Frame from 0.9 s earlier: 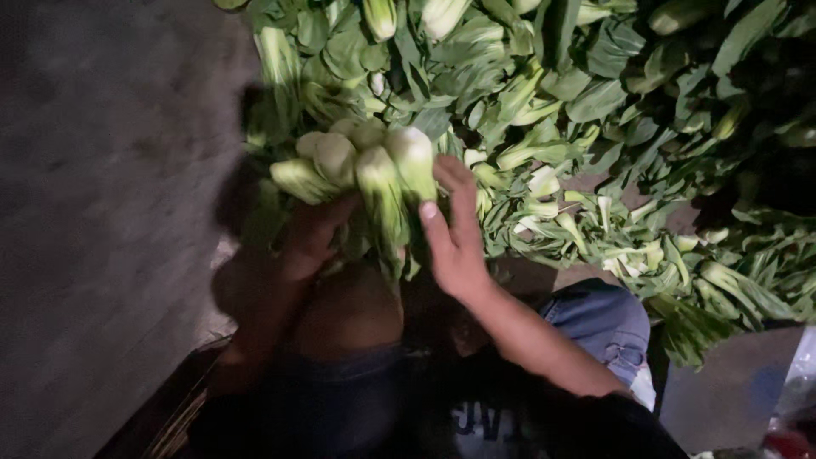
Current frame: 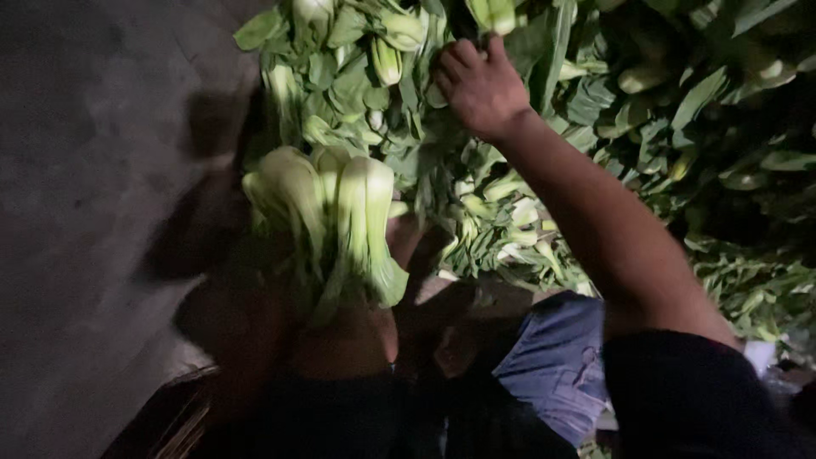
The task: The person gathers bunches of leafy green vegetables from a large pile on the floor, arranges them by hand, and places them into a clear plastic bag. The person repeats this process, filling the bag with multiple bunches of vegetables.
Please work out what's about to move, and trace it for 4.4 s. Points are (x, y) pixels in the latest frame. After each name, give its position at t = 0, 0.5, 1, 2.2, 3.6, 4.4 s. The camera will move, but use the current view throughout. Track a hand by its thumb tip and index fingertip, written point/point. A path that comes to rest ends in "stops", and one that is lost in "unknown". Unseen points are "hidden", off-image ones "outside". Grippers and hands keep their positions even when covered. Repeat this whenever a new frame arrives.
bunch of bok choy: (331, 217) (370, 186) (518, 172) outside (446, 438) (567, 400)
single bok choy head: (446, 84) (434, 176) (585, 193) hidden hidden hidden
clear plastic bag: hidden hidden hidden (496, 359) (496, 359) (527, 354)
left hand: (355, 224)/(358, 202) (371, 209)/(369, 182) (494, 215)/(499, 158) outside (545, 389)/(586, 381) (536, 338)/(527, 327)
right hand: (460, 94)/(443, 62) (422, 195)/(451, 154) (565, 203)/(612, 165) (679, 450)/outside (433, 442)/outside (548, 416)/(601, 397)

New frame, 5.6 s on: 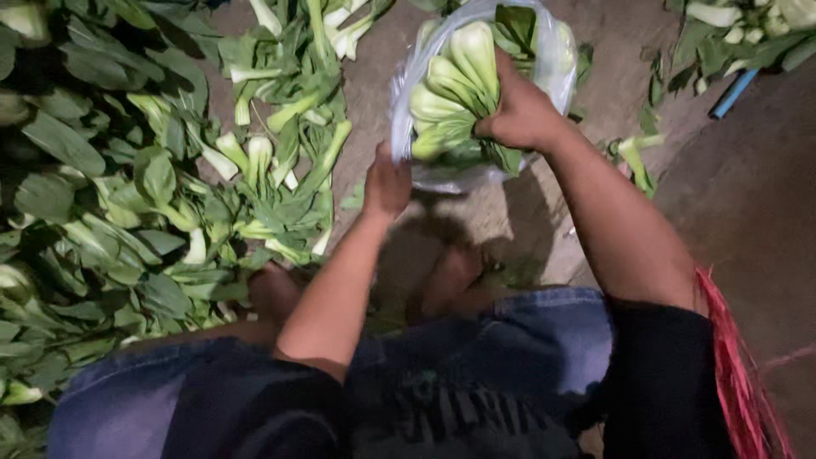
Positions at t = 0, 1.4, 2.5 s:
bunch of bok choy: (459, 99) (458, 95) (460, 70)
left hand: (408, 147)/(399, 123) (414, 79)/(403, 71) (410, 52)/(411, 41)
right hand: (462, 129)/(467, 19) (431, 108)/(440, 43) (410, 43)/outside

